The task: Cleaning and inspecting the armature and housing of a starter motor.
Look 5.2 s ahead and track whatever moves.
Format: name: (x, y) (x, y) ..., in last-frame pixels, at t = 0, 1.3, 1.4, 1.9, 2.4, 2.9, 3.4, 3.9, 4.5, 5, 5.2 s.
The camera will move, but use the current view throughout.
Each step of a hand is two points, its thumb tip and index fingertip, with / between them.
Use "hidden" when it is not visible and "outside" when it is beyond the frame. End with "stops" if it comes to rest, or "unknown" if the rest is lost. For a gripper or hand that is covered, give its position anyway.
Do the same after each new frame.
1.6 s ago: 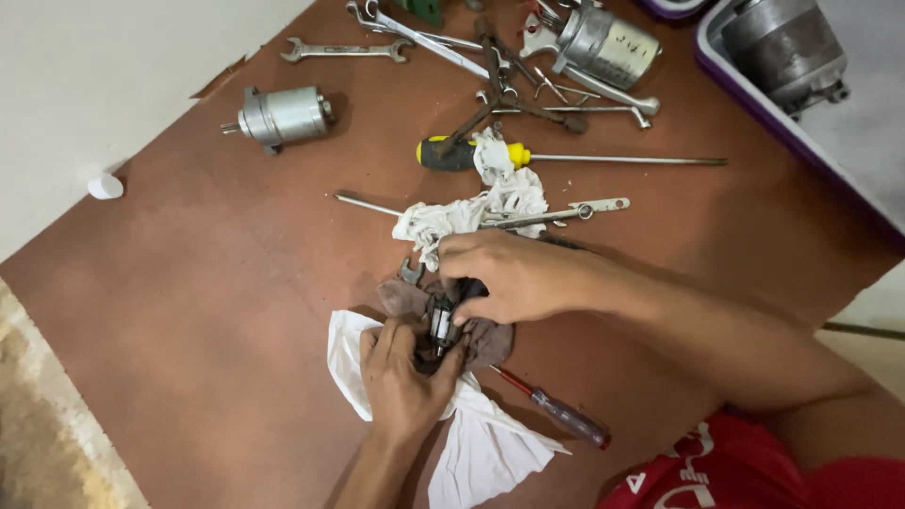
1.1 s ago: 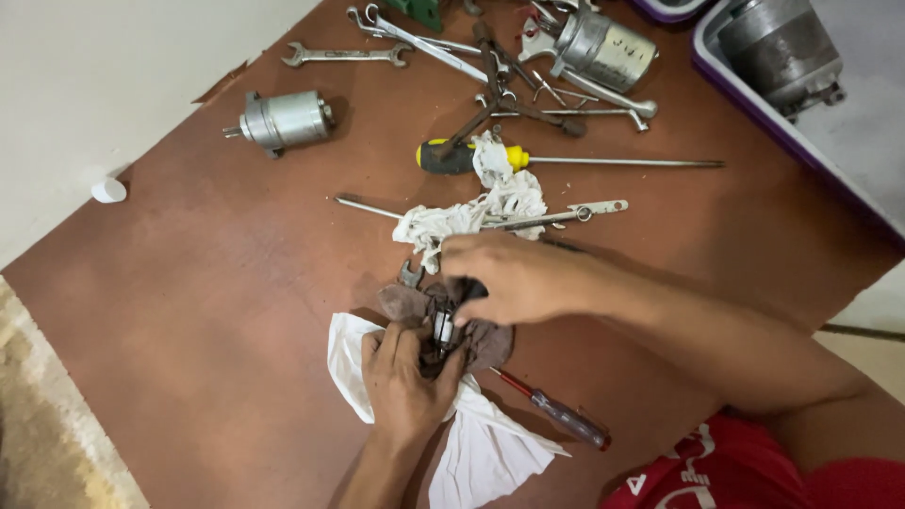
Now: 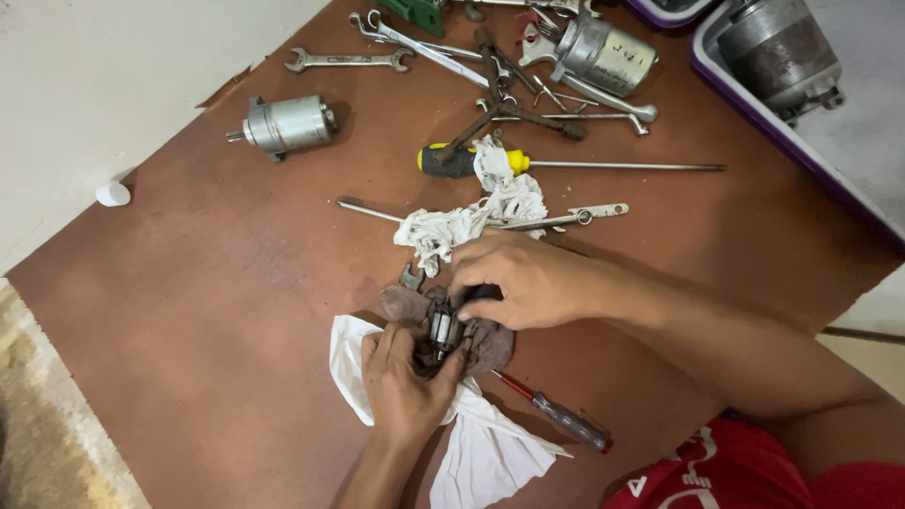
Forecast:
dark piece of sandpaper: (478, 294) (470, 305) (473, 296) (468, 306) (463, 315) (464, 319) (462, 316) (464, 308) (476, 294) (470, 308) (479, 280)
right hand: (468, 315)/(464, 305) (464, 324)/(466, 316) (464, 319)/(465, 307) (460, 330)/(468, 319) (456, 341)/(470, 325) (458, 342)/(468, 325) (458, 339)/(468, 322) (455, 334)/(466, 320) (465, 317)/(471, 302) (466, 328)/(465, 316) (466, 300)/(471, 285)

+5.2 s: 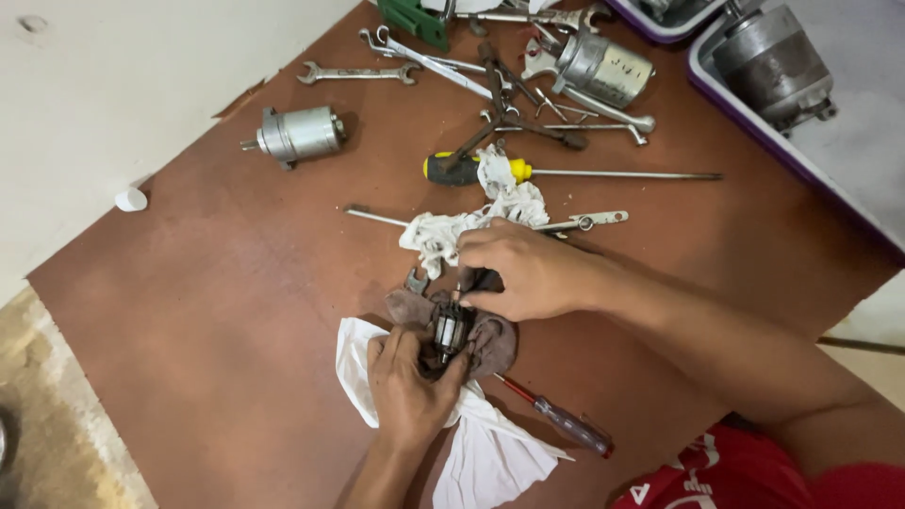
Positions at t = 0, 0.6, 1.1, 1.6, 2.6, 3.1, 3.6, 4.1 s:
dark piece of sandpaper: (482, 281) (478, 304) (479, 291) (468, 310) (485, 317) (490, 319) (493, 315) (496, 312)
right hand: (470, 302)/(475, 287) (470, 324)/(469, 314) (466, 299)/(470, 290) (496, 324)/(450, 342) (472, 320)/(460, 318) (477, 317)/(449, 318) (493, 288)/(464, 301) (486, 304)/(457, 303)

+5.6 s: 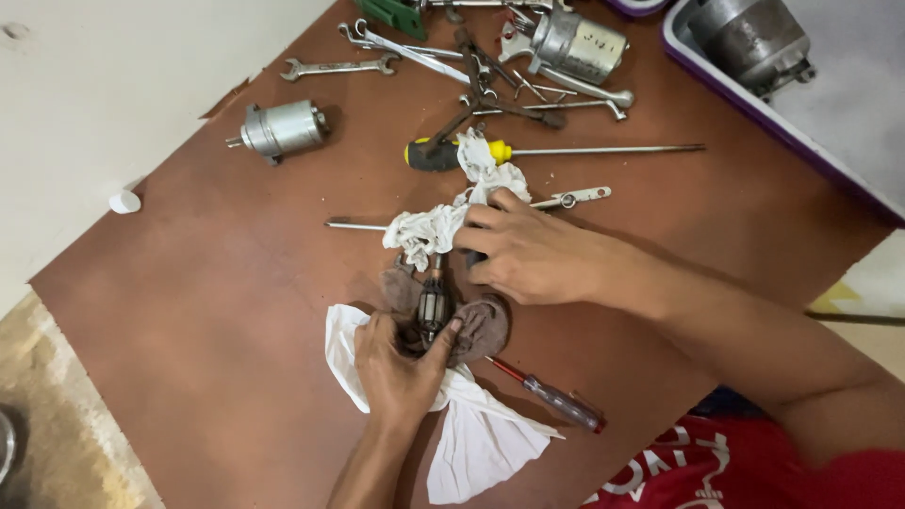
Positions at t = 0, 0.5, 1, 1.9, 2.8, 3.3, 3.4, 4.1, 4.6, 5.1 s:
dark piece of sandpaper: (474, 259) hidden hidden hidden (486, 293) (472, 320) (469, 328) (468, 336) stops
screwdriver with thick red and black handle: (548, 239) (548, 239) (488, 251) (480, 240) (523, 316) stops
wooden-handled file: hidden (573, 332) (573, 332) (467, 266) (446, 296) stops
right hand: (493, 282)/(494, 282) (451, 290)/(450, 286) (458, 260)/(455, 248) (487, 270)/(495, 249) (469, 308)/(456, 304) (453, 321)/(440, 315) (449, 327)/(437, 319) (450, 332)/(444, 331) (447, 333)/(443, 334) (446, 332)/(438, 327)

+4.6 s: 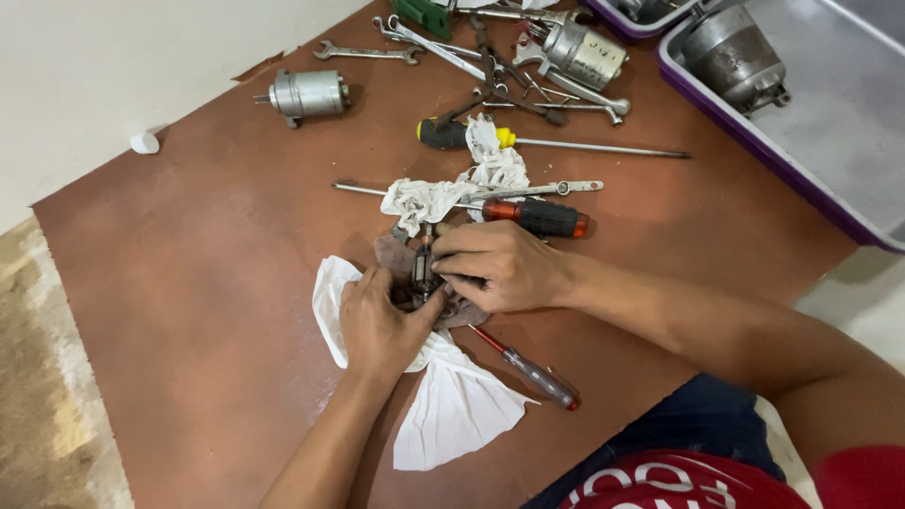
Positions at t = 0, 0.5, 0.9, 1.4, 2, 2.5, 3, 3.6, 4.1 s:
dark piece of sandpaper: (464, 279) (461, 277) (458, 277) (442, 270) (450, 268) (457, 266) (429, 272) (433, 268) (436, 265)
right hand: (445, 270)/(441, 271) (443, 273)/(436, 267) (443, 270)/(430, 267) (439, 263)/(430, 257) (435, 282)/(424, 279) (442, 263)/(429, 256) (432, 277)/(425, 277) (436, 276)/(421, 267) (439, 264)/(426, 255)

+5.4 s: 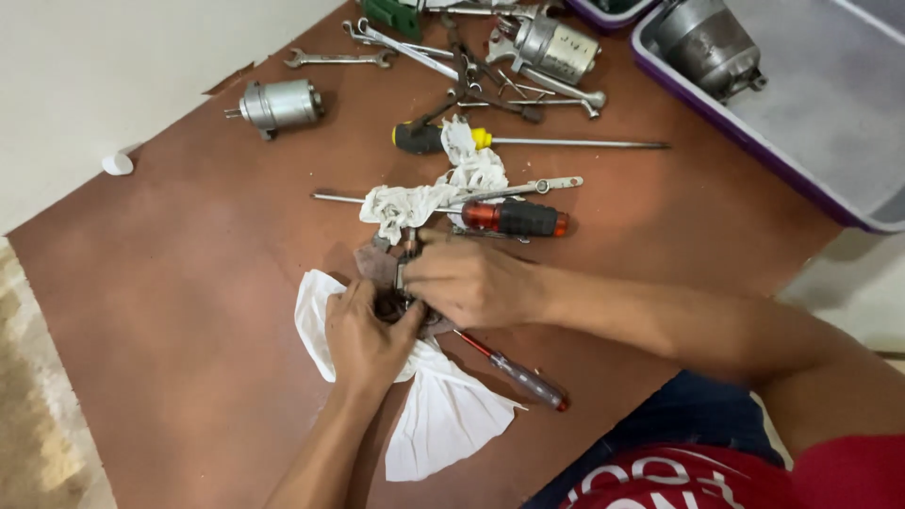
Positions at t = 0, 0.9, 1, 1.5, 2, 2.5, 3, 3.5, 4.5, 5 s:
dark piece of sandpaper: hidden (440, 269) (439, 276) (432, 279) (425, 281) (417, 284) hidden hidden (421, 273) (448, 273)
right hand: (411, 294)/(406, 293) (425, 262)/(417, 258) (422, 270)/(416, 265) (419, 278)/(412, 274) (419, 276)/(406, 268) (415, 292)/(408, 288) (416, 288)/(410, 283) (416, 276)/(414, 275) (419, 280)/(414, 277) (429, 268)/(421, 260)

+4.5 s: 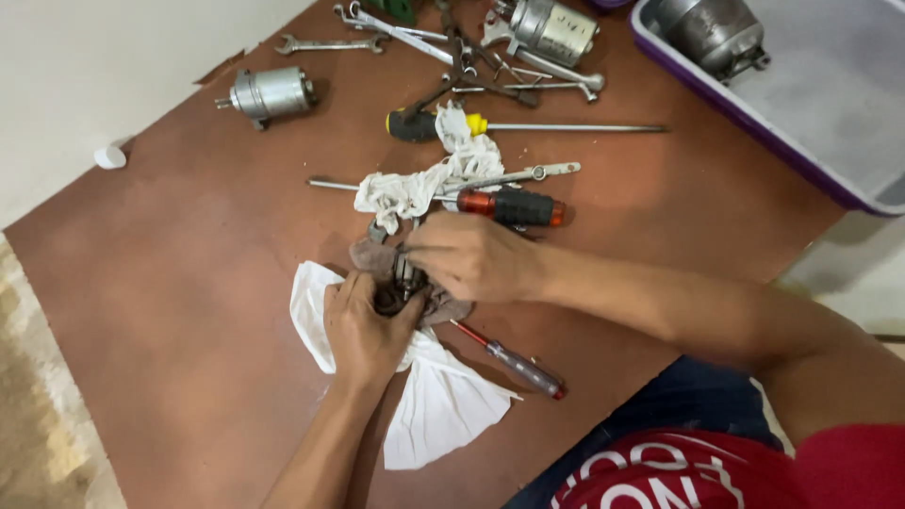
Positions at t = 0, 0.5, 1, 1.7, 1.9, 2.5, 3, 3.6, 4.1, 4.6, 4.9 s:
dark piece of sandpaper: (414, 257) (441, 256) (413, 266) (408, 273) (406, 275) (426, 268) (442, 262) (411, 268) (407, 255) stops
right hand: (412, 265)/(407, 262) (422, 252)/(413, 244) (411, 274)/(408, 274) (414, 285)/(401, 277) (410, 276)/(400, 274) (411, 272)/(405, 270) (425, 258)/(414, 249) (416, 271)/(411, 274) (415, 257)/(407, 257) (410, 254)/(406, 250) (416, 258)/(404, 249)

